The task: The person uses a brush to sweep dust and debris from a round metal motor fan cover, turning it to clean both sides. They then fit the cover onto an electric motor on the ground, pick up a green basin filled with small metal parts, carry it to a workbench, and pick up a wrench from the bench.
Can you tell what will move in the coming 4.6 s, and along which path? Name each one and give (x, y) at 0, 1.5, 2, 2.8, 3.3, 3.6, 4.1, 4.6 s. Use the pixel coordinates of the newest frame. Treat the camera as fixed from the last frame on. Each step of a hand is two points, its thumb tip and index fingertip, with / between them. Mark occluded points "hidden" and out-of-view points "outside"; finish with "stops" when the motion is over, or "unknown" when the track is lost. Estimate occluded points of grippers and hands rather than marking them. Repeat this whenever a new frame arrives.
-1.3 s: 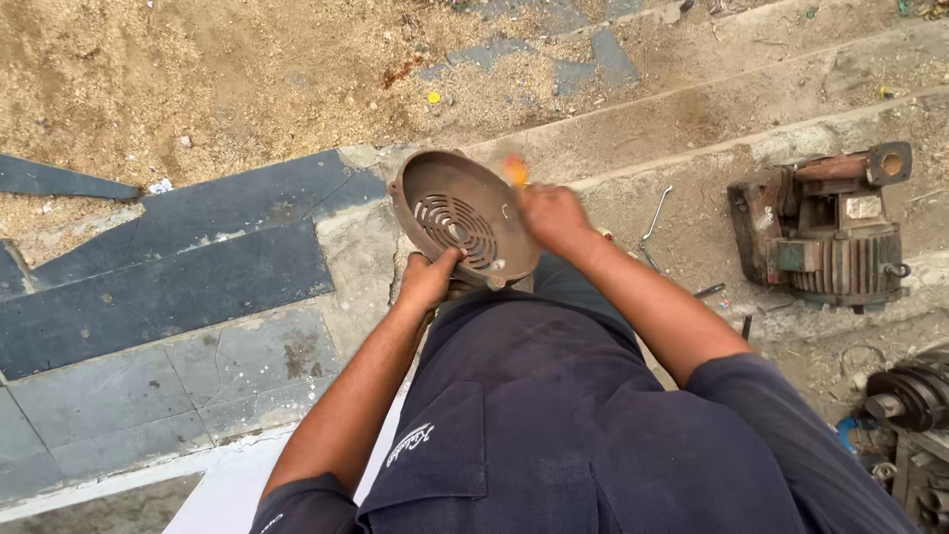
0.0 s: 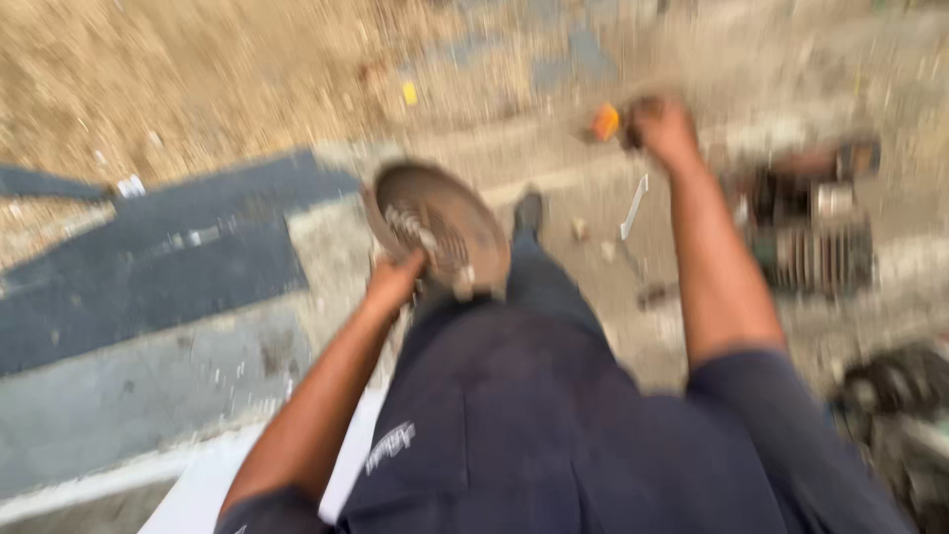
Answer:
round metal motor fan cover: (439, 228) (531, 171) (534, 171) (531, 161) (509, 170) (481, 176) (446, 182) (434, 189)
yellow-handled paintbrush: (609, 123) (546, 110) (587, 169) (602, 190) (590, 146) (562, 171) (526, 192) (508, 233)
left hand: (425, 256)/(422, 271) (511, 246)/(491, 231) (520, 245)/(501, 234) (519, 234)/(490, 209) (489, 228)/(466, 215) (466, 230)/(441, 223) (428, 236)/(406, 229) (415, 240)/(397, 232)
right hand: (630, 98)/(618, 97) (559, 129)/(542, 130) (573, 143)/(550, 151) (593, 163)/(576, 159) (583, 171)/(577, 170) (556, 200)/(560, 188) (523, 207)/(531, 199) (518, 217)/(526, 221)

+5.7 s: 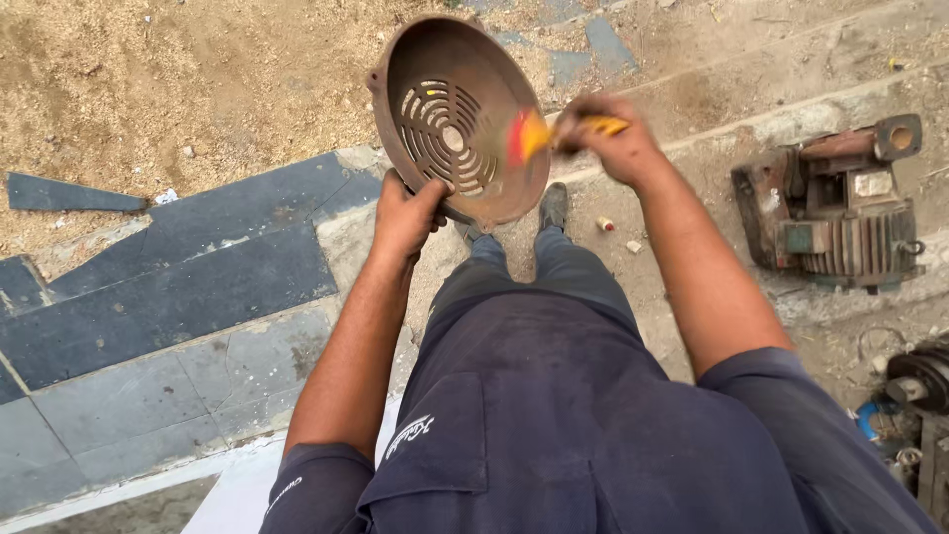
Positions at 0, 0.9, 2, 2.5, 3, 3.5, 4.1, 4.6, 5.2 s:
round metal motor fan cover: (460, 122) (460, 163) (473, 179) (479, 192) (478, 197) (491, 188) (546, 171) (579, 163) (596, 167)
yellow-handled paintbrush: (546, 135) (556, 156) (554, 177) (549, 177) (525, 177) (521, 162) (571, 140) (577, 124) (621, 117)
left hand: (443, 184)/(425, 176) (451, 213)/(426, 209) (461, 221)/(431, 219) (466, 228)/(457, 237) (468, 224)/(462, 242) (479, 213)/(476, 236) (526, 197)/(529, 215) (561, 191)/(565, 216) (593, 194)/(582, 212)
right hand: (568, 122)/(567, 117) (534, 160)/(546, 157) (539, 205)/(547, 192) (548, 210)/(546, 195) (533, 210)/(528, 195) (539, 199)/(529, 186) (564, 165)/(558, 152) (588, 152)/(575, 140) (623, 134)/(617, 135)

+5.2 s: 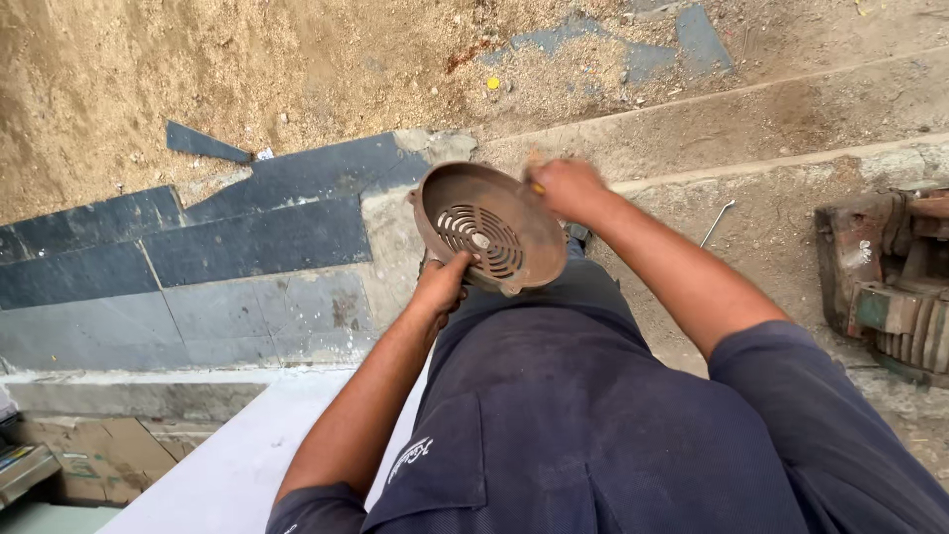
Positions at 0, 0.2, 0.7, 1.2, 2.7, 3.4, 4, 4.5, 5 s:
round metal motor fan cover: (489, 227) (489, 231) (498, 233) (497, 243) (484, 227) (419, 232) (367, 160) (298, 212) (313, 200)
yellow-handled paintbrush: (535, 178) (556, 233) (535, 207) (529, 184) (489, 244) (408, 138) (503, 219) (451, 250) (286, 192)
left hand: (473, 255)/(471, 266) (471, 259)/(468, 271) (482, 263)/(473, 259) (468, 261)/(455, 277) (440, 255)/(444, 274) (358, 243)/(364, 224) (325, 138)/(350, 159) (282, 179)/(290, 192) (247, 169)/(287, 167)
right hand: (529, 197)/(534, 194) (540, 216)/(539, 209) (539, 224)/(542, 219) (539, 220)/(535, 205) (487, 289)/(492, 269) (393, 137)/(417, 121) (518, 250)/(516, 221) (459, 259)/(456, 250) (300, 208)/(298, 195)

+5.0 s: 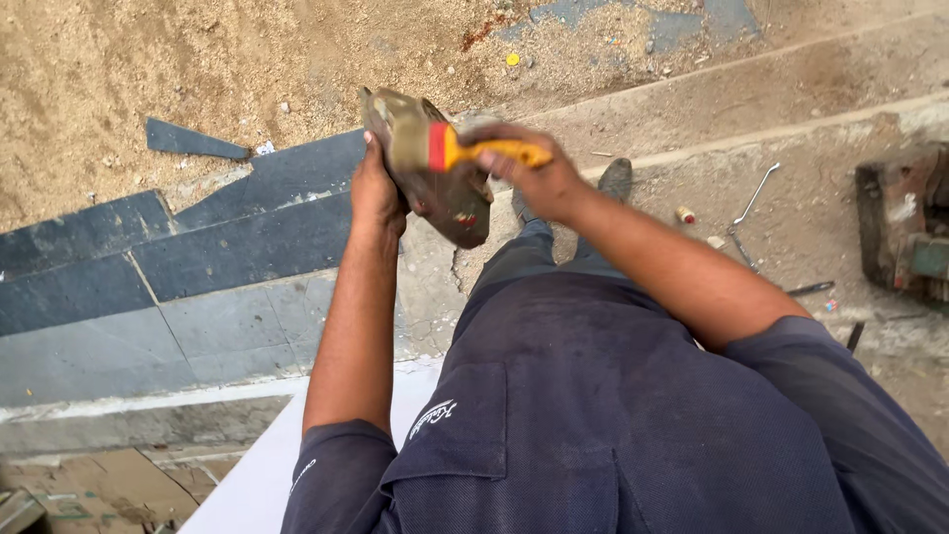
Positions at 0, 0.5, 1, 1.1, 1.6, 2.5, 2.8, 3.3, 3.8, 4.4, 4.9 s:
round metal motor fan cover: (432, 171) (486, 130) (523, 144) (523, 154) (548, 173) (522, 187) (516, 191) (514, 195) (503, 202) (499, 219) (502, 214)
yellow-handled paintbrush: (464, 148) (584, 185) (675, 187) (714, 157) (597, 115) (659, 118) (641, 139) (640, 152) (640, 143) (619, 190) (623, 194)
left hand: (365, 136)/(396, 136) (409, 97)/(433, 88) (446, 108)/(468, 99) (448, 119)/(468, 115) (487, 140)/(508, 167) (443, 153)/(457, 161) (446, 156)/(454, 157) (441, 161)/(450, 158) (429, 168)/(437, 162) (417, 185)/(428, 174) (417, 185)/(433, 173)
right hand: (488, 165)/(472, 153) (630, 218)/(607, 196) (690, 183)/(667, 176) (714, 154)/(690, 149) (643, 112)/(623, 105) (662, 130)/(637, 136) (643, 149)/(628, 158) (641, 154)/(626, 152) (637, 147)/(624, 143) (634, 168)/(618, 175) (643, 168)/(625, 179)

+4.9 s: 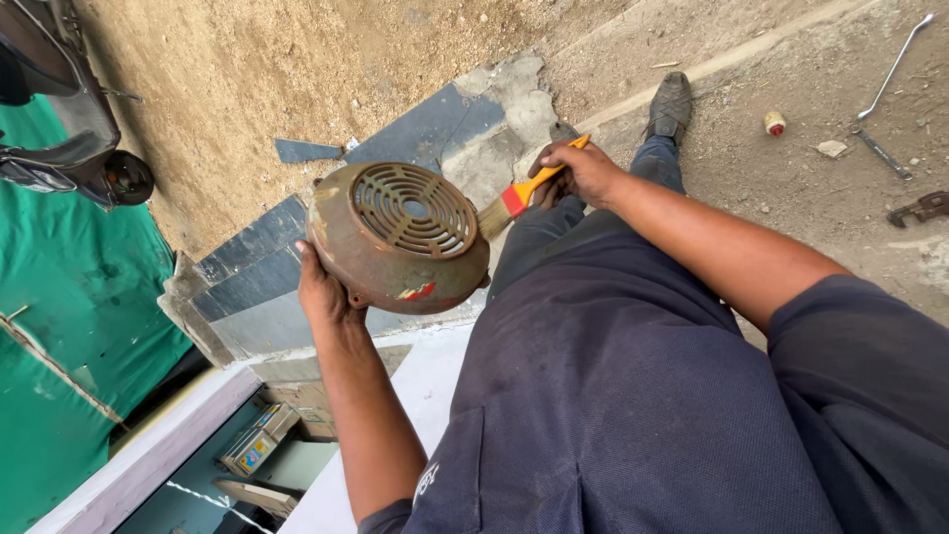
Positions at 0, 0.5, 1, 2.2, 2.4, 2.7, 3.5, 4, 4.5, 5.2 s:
round metal motor fan cover: (400, 237) (402, 235) (381, 224) (383, 168) (395, 187) (403, 191) (399, 229) (354, 241) (314, 231) (287, 185)
yellow-handled paintbrush: (531, 185) (532, 150) (417, 99) (297, 263) (153, 163) (495, 201) (469, 108) (405, 140) (350, 285) (343, 271)
left hand: (298, 244)/(328, 220) (297, 239)/(330, 215) (293, 326)/(332, 276) (383, 266)/(370, 234) (324, 224)/(348, 217) (334, 222)/(361, 211) (325, 262)/(353, 256) (301, 251)/(329, 256) (244, 229)/(306, 245) (226, 172)/(265, 171)
right hand: (546, 155)/(532, 169) (505, 140)/(502, 136) (414, 112)/(411, 106) (329, 284)/(301, 273) (211, 227)/(185, 187) (514, 215)/(503, 203) (465, 119)/(462, 134) (409, 146)/(405, 160) (349, 300)/(342, 292) (360, 289)/(349, 280)

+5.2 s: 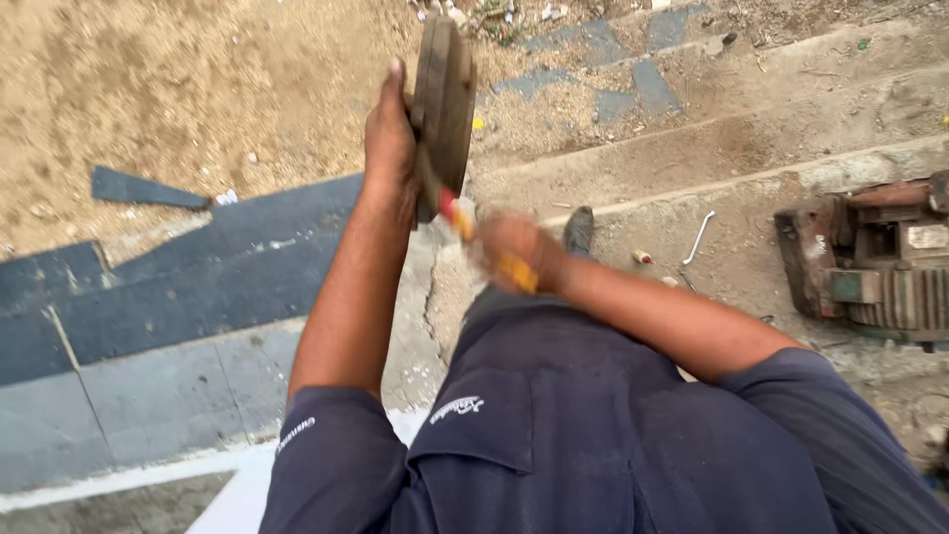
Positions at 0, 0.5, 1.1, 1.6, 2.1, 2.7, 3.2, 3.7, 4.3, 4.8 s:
round metal motor fan cover: (443, 116) (408, 112) (407, 165) (426, 164) (415, 102) (459, 158) (541, 258) (695, 331) (580, 236) hidden
yellow-handled paintbrush: (472, 230) (463, 215) (523, 93) (539, 93) (558, 173) (526, 207) (611, 268) (665, 391) outside outside
left hand: (383, 72)/(419, 94) (380, 64)/(394, 85) (344, 199)/(336, 226) (367, 192)/(361, 217) (337, 125)/(364, 109) (400, 169)/(413, 162) (494, 269)/(503, 239) (657, 346)/(661, 304) (593, 221)/(571, 218) unknown
right hand: (485, 256)/(478, 241) (485, 274)/(472, 249) (550, 77)/(530, 84) (581, 75)/(563, 78) (558, 171)/(539, 170) (523, 235)/(514, 218) (637, 272)/(620, 261) (689, 369)/(657, 353) (747, 525)/(747, 523) outside

